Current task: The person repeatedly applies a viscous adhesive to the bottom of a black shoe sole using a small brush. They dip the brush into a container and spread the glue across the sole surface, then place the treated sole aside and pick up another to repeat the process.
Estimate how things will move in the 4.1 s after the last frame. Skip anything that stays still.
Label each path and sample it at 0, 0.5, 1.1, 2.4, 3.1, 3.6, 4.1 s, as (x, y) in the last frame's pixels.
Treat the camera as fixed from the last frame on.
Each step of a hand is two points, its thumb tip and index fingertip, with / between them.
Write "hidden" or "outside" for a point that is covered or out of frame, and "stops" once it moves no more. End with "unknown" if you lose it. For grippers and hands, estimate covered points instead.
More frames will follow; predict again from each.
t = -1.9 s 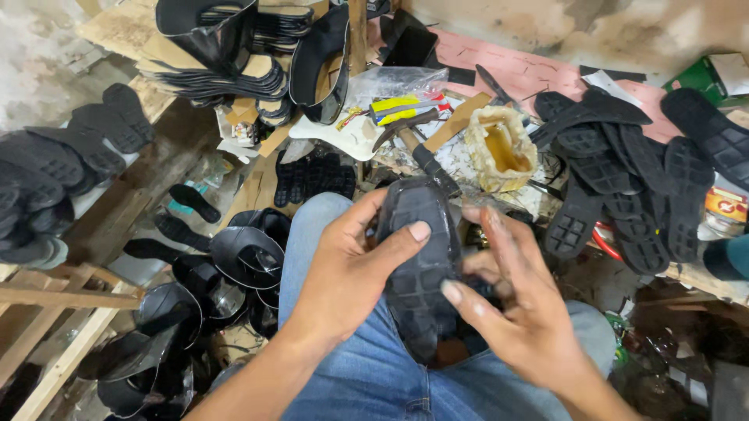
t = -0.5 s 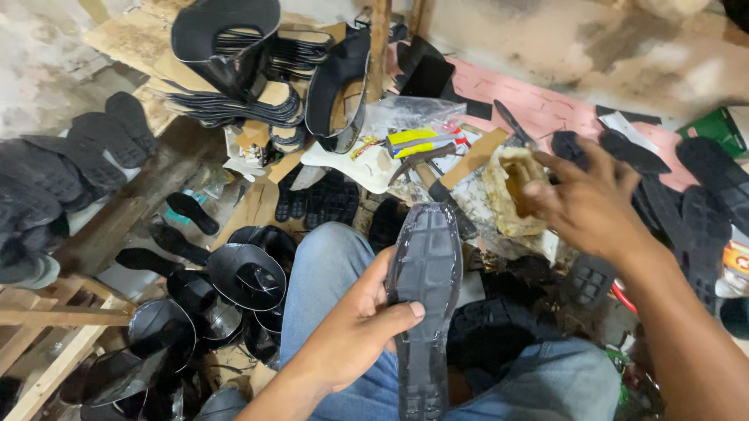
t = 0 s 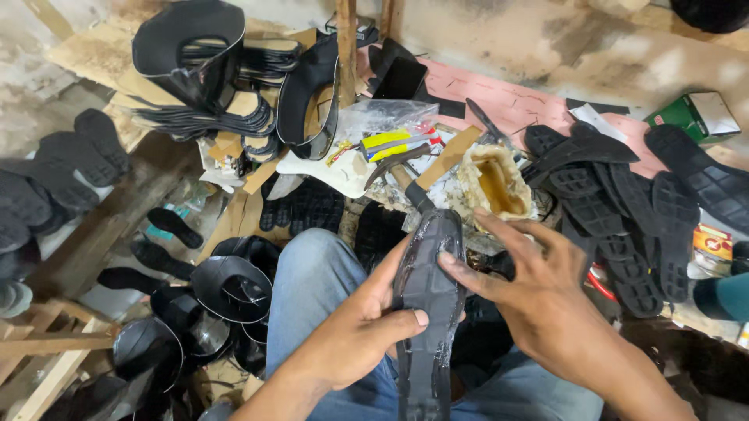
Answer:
black rubber shoe sole: (428, 313) (439, 338) (424, 325) (410, 297) (401, 279) (373, 277) (257, 268)
left hand: (424, 322)/(425, 236) (432, 342)/(442, 251) (383, 253)/(432, 253) (342, 246)/(415, 228) (331, 240)/(401, 220) (289, 233)/(364, 206) (203, 252)/(261, 223)
right hand: (510, 294)/(452, 262) (510, 302)/(439, 283) (501, 334)/(411, 308) (473, 331)/(418, 313) (453, 351)/(376, 369) (432, 359)/(373, 359) (501, 302)/(482, 277)

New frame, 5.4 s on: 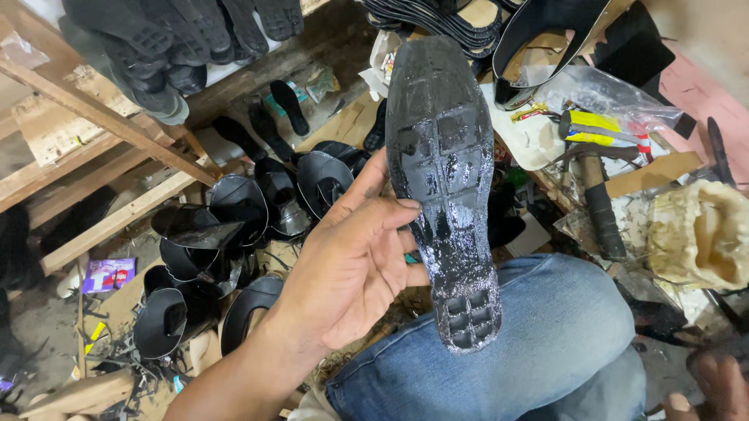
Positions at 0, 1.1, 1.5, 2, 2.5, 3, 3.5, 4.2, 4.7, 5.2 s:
black rubber shoe sole: (445, 193) (424, 170) (439, 175) (439, 175) hidden hidden hidden hidden hidden hidden
black rubber shoe sole: outside outside outside outside outside outside (498, 267) (592, 278) (608, 300) (633, 311)
left hand: (408, 206)/(426, 133) (401, 136)/(410, 129) (407, 183)/(408, 180) (389, 178)/(398, 174) (402, 196)/(418, 190) (532, 288)/(547, 262) (500, 262)/(498, 220) (574, 267)/(596, 225) (605, 280)/(623, 233) (619, 289)/(642, 249)
right hand: (669, 385)/(703, 366) (586, 374)/(638, 350) (629, 393)/(733, 384) outside outside outside (638, 262)/(669, 224) (713, 274)/(700, 263) (671, 347)/(704, 287) (629, 337)/(646, 310)

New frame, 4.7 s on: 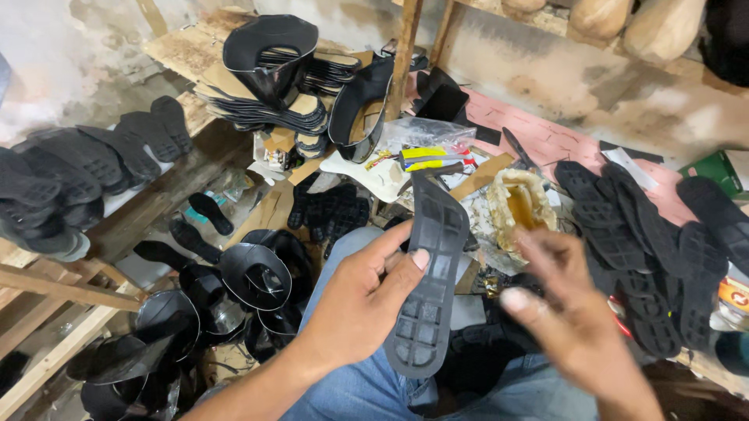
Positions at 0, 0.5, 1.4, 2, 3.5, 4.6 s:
black rubber shoe sole: (428, 275) (445, 276) (374, 209) (488, 330) (423, 324) (417, 290)
left hand: (426, 261)/(437, 223) (435, 263)/(452, 230) (381, 230)/(359, 207) (453, 324)/(470, 286) (424, 340)/(442, 255) (415, 309)/(402, 252)
right hand: (512, 298)/(510, 243) (486, 303)/(470, 274) (496, 302)/(477, 273) (548, 271)/(607, 204) (505, 290)/(476, 265) (503, 257)/(505, 231)

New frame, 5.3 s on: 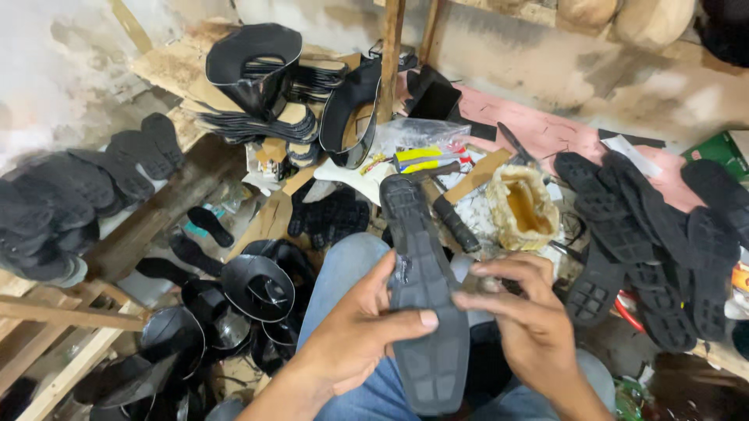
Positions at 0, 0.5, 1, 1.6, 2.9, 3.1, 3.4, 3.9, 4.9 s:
black rubber shoe sole: (424, 292) (423, 290) (395, 261) (358, 239) (432, 308) (446, 296) (427, 297) (420, 311) (435, 344)
left hand: (432, 322)/(428, 251) (433, 327)/(417, 242) (417, 284)/(391, 223) (397, 264)/(347, 218) (431, 276)/(432, 240) (442, 299)/(448, 258) (422, 293)/(429, 247) (421, 306)/(409, 250) (431, 349)/(443, 253)
right hand: (488, 297)/(460, 292) (496, 291)/(458, 276) (487, 310)/(461, 302) (468, 331)/(426, 316) (477, 327)/(494, 262) (488, 303)/(505, 242) (492, 308)/(454, 294) (505, 227)/(524, 203) (506, 301)/(439, 284)

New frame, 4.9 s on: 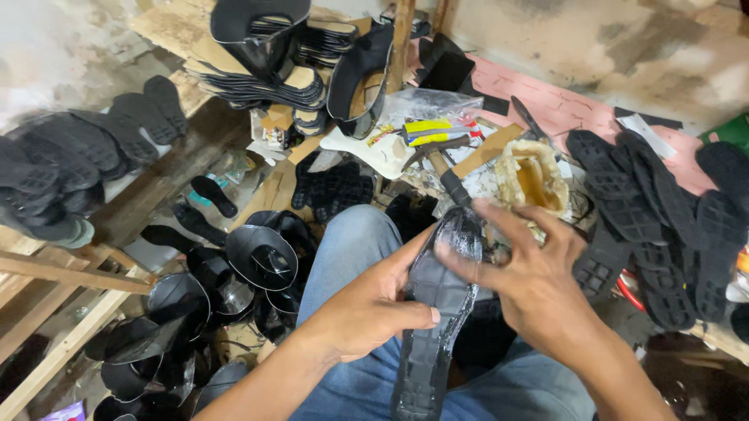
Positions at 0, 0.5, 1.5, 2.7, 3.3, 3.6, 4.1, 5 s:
black rubber shoe sole: (438, 313) (432, 296) (381, 274) (416, 276) (415, 277) (396, 266) (388, 258) (378, 236)
left hand: (434, 318)/(449, 226) (433, 301)/(438, 213) (335, 225)/(396, 211) (355, 219)/(422, 203) (354, 220)/(417, 198) (333, 215)/(390, 188) (312, 196)/(381, 169) (287, 193)/(356, 151)
right hand: (509, 276)/(444, 257) (509, 269)/(452, 249) (508, 217)/(522, 183) (475, 294)/(408, 273) (487, 270)/(416, 240) (455, 322)/(386, 309) (435, 329)/(387, 320) (451, 311)/(379, 316)

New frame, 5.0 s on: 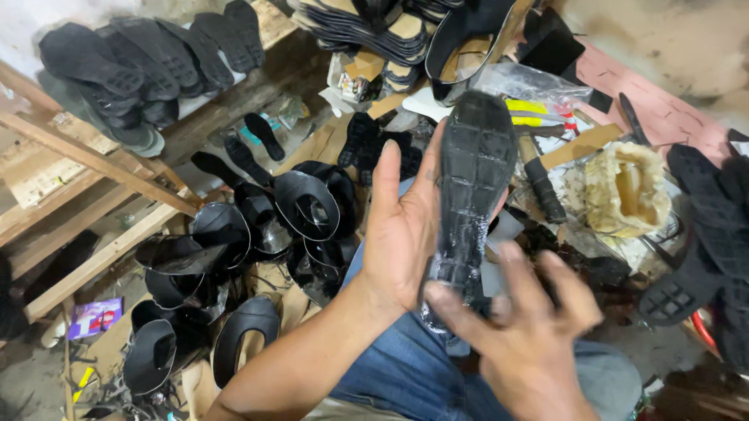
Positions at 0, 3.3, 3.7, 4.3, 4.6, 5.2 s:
black rubber shoe sole: (466, 210) (320, 206) (184, 61) hidden hidden hidden
black rubber shoe sole: outside outside outside outside outside (695, 297)
left hand: (384, 145)/(464, 117) (306, 186)/(301, 180) (148, 18)/(154, 34) (336, 161)/(338, 148) (376, 171)/(385, 161) (552, 307)/(580, 230)

